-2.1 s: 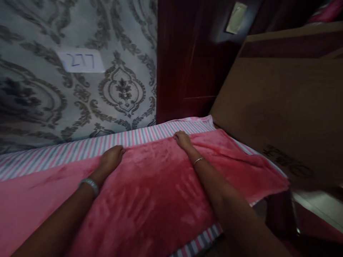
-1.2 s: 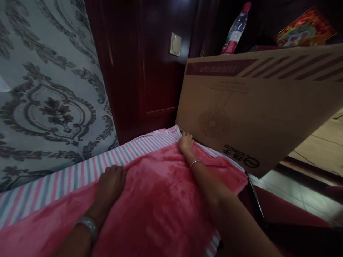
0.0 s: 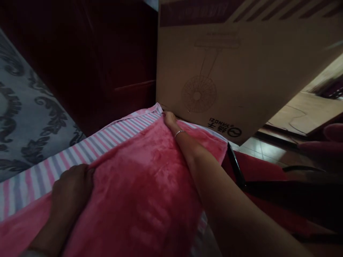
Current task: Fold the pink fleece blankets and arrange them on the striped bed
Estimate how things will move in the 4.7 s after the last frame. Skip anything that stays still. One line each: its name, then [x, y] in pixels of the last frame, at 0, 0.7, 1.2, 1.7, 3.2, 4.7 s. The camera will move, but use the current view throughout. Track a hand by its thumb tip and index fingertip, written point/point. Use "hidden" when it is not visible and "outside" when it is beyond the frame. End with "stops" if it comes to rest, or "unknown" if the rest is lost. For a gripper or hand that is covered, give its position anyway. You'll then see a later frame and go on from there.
pink fleece blanket: [126, 200] [122, 204] [119, 218] [88, 226] hidden [104, 239]
left hand: [92, 167]/[90, 177] [92, 167]/[90, 174] [109, 169]/[111, 165] [188, 208]/[188, 212] unknown
right hand: [165, 116]/[162, 113] [175, 118]/[176, 117] [207, 137]/[209, 137] [212, 137]/[212, 137] [202, 149]/[202, 140] [200, 145]/[200, 137]

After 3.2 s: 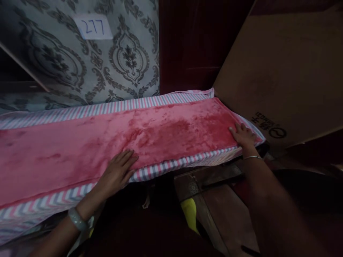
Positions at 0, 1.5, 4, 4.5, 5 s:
pink fleece blanket: [113, 143] [155, 135] [126, 147] [126, 132] [138, 129]
left hand: [135, 169]/[138, 156] [162, 102]/[160, 103] [106, 117]/[104, 115] [133, 155]/[139, 141] [132, 154]/[138, 140]

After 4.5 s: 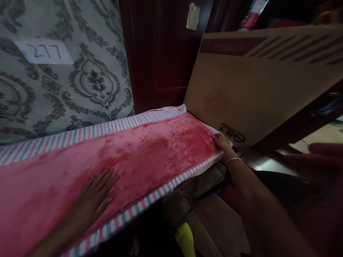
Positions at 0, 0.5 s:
pink fleece blanket: [99, 168] [115, 161]

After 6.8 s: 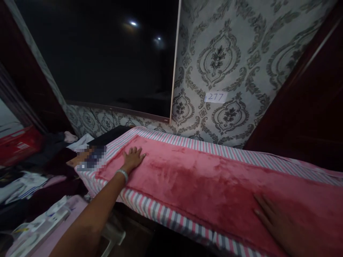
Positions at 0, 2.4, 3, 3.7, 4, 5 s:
pink fleece blanket: [212, 186] [243, 182] [252, 189] [253, 187] [246, 185] [233, 185]
right hand: [259, 213]/[252, 201] [297, 176]/[293, 169] outside [337, 210]/[339, 196] outside outside

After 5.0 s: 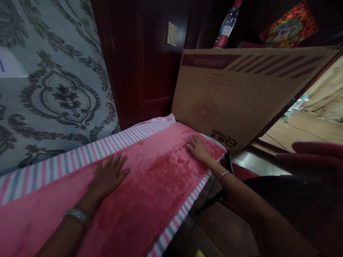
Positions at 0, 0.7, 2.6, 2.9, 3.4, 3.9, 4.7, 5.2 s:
pink fleece blanket: [121, 196] [105, 210] outside outside outside outside outside [80, 247]
right hand: [186, 148]/[186, 139] [144, 159]/[143, 147] [130, 165]/[129, 157] outside [122, 167]/[122, 157] outside/[33, 249] [126, 206]/[122, 187] [90, 251]/[86, 224]

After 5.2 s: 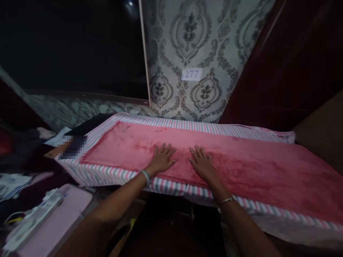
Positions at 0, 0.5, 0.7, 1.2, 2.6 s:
pink fleece blanket: [188, 153] [185, 154] [182, 155] [180, 154] [174, 156]
left hand: [175, 161]/[174, 149] [132, 150]/[126, 143] [149, 146]/[146, 137] [132, 136]/[131, 132] [128, 144]/[129, 137]
right hand: [190, 158]/[190, 149] [190, 160]/[190, 151] [191, 160]/[190, 151] [192, 162]/[191, 153] [194, 164]/[193, 153]

